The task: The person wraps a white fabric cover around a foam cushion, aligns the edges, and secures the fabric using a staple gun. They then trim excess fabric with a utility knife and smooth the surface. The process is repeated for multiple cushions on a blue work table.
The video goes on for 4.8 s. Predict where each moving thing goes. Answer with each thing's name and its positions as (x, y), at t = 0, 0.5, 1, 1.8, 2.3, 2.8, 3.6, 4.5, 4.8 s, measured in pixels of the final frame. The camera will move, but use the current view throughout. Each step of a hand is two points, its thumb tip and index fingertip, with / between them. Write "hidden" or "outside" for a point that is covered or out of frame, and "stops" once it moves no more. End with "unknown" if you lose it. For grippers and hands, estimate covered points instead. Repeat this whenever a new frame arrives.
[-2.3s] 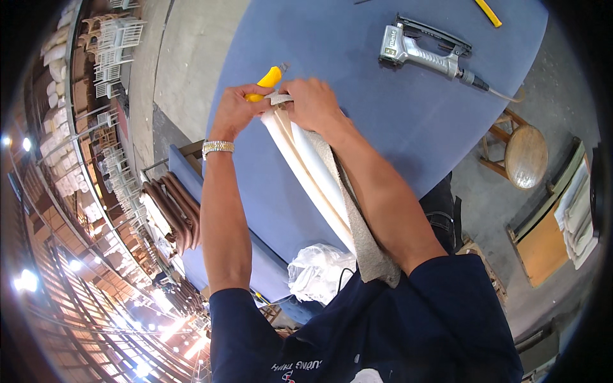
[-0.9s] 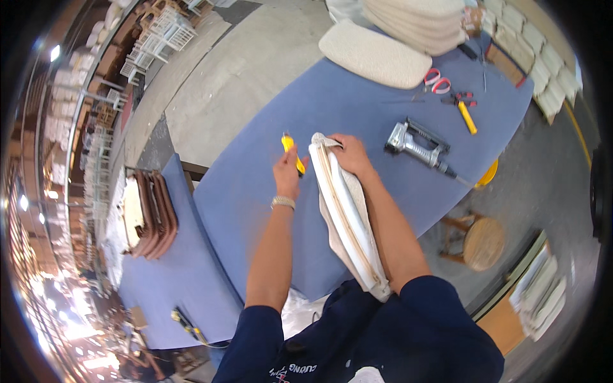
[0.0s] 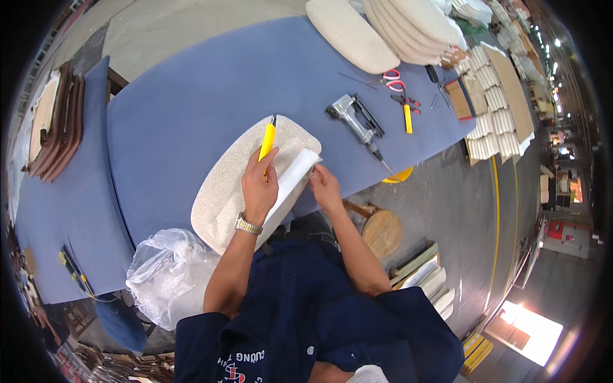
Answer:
foam cushion with cream fabric cover: (251, 182) (258, 183) (250, 188) (300, 199) (288, 187) (301, 170) (288, 157) stops
yellow utility knife: (267, 144) (380, 155) (394, 123) stops
left hand: (272, 164)/(276, 147) (294, 181)/(279, 158) (209, 249)/(213, 249) (332, 142)/(328, 104) (323, 138)/(312, 105) (308, 137)/(303, 105) (315, 139)/(314, 119) (305, 113)/(309, 101) (307, 119)/(305, 102)
right hand: (317, 170)/(315, 165) (373, 144)/(369, 156) (300, 136)/(298, 129) (326, 125)/(322, 103) (325, 113)/(320, 107) (316, 125)/(318, 111) (320, 129)/(321, 121) (309, 134)/(312, 124) (308, 134)/(313, 126)

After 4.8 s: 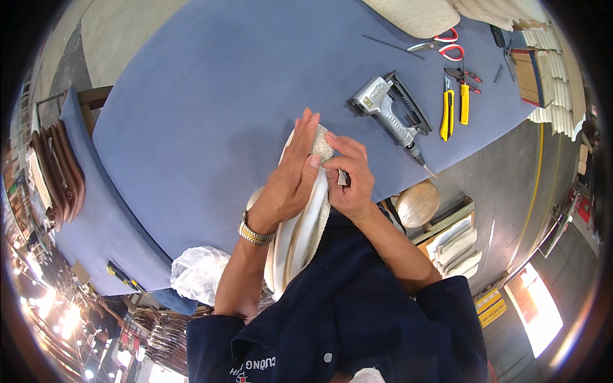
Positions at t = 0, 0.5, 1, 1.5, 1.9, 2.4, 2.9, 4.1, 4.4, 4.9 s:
foam cushion with cream fabric cover: (297, 218) (294, 210) (293, 210) (296, 206) (293, 205) (293, 200) (292, 197) (297, 207) (300, 206) (320, 243)
yellow utility knife: (447, 111) (447, 111) (447, 111) (447, 111) (447, 111) (447, 111) (447, 111) (447, 111) (447, 111) (398, 149)
silver pneumatic staple gun: (391, 109) (391, 109) (391, 109) (401, 168) (368, 190) (366, 191) (362, 182) (392, 143) (411, 159) (411, 159)
left hand: (315, 157)/(312, 118) (318, 178)/(299, 130) (317, 171)/(299, 133) (322, 167)/(304, 133) (315, 174)/(304, 133) (313, 177)/(305, 133) (311, 174)/(302, 128) (323, 159)/(301, 129) (320, 161)/(299, 135) (313, 194)/(300, 158)
right hand: (322, 164)/(327, 161) (321, 167)/(325, 158) (386, 126)/(398, 98) (385, 187)/(383, 145) (358, 210)/(355, 157) (357, 205)/(353, 157) (358, 205)/(346, 149) (388, 154)/(397, 116) (410, 126)/(419, 107) (399, 157)/(400, 129)

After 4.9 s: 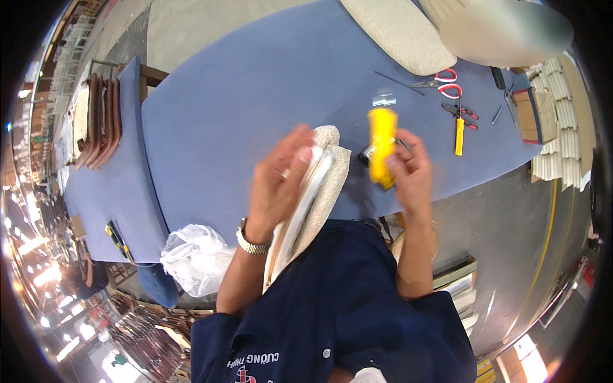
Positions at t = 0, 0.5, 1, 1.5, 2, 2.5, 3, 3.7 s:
yellow utility knife: (382, 144) (295, 164) (312, 154) (313, 149) (310, 157) (298, 168) (300, 172) (326, 174)
left hand: (307, 151)/(305, 132) (296, 172)/(288, 152) (311, 165)/(303, 151) (312, 160)/(299, 154) (308, 165)/(296, 162) (298, 171)/(302, 162) (302, 176)/(299, 158) (325, 187)/(319, 165)
right hand: (386, 158)/(390, 136) (329, 154)/(332, 145) (332, 149)/(334, 144) (329, 146)/(333, 141) (330, 145)/(333, 142) (335, 153)/(337, 146) (344, 163)/(346, 161) (349, 169)/(350, 167)

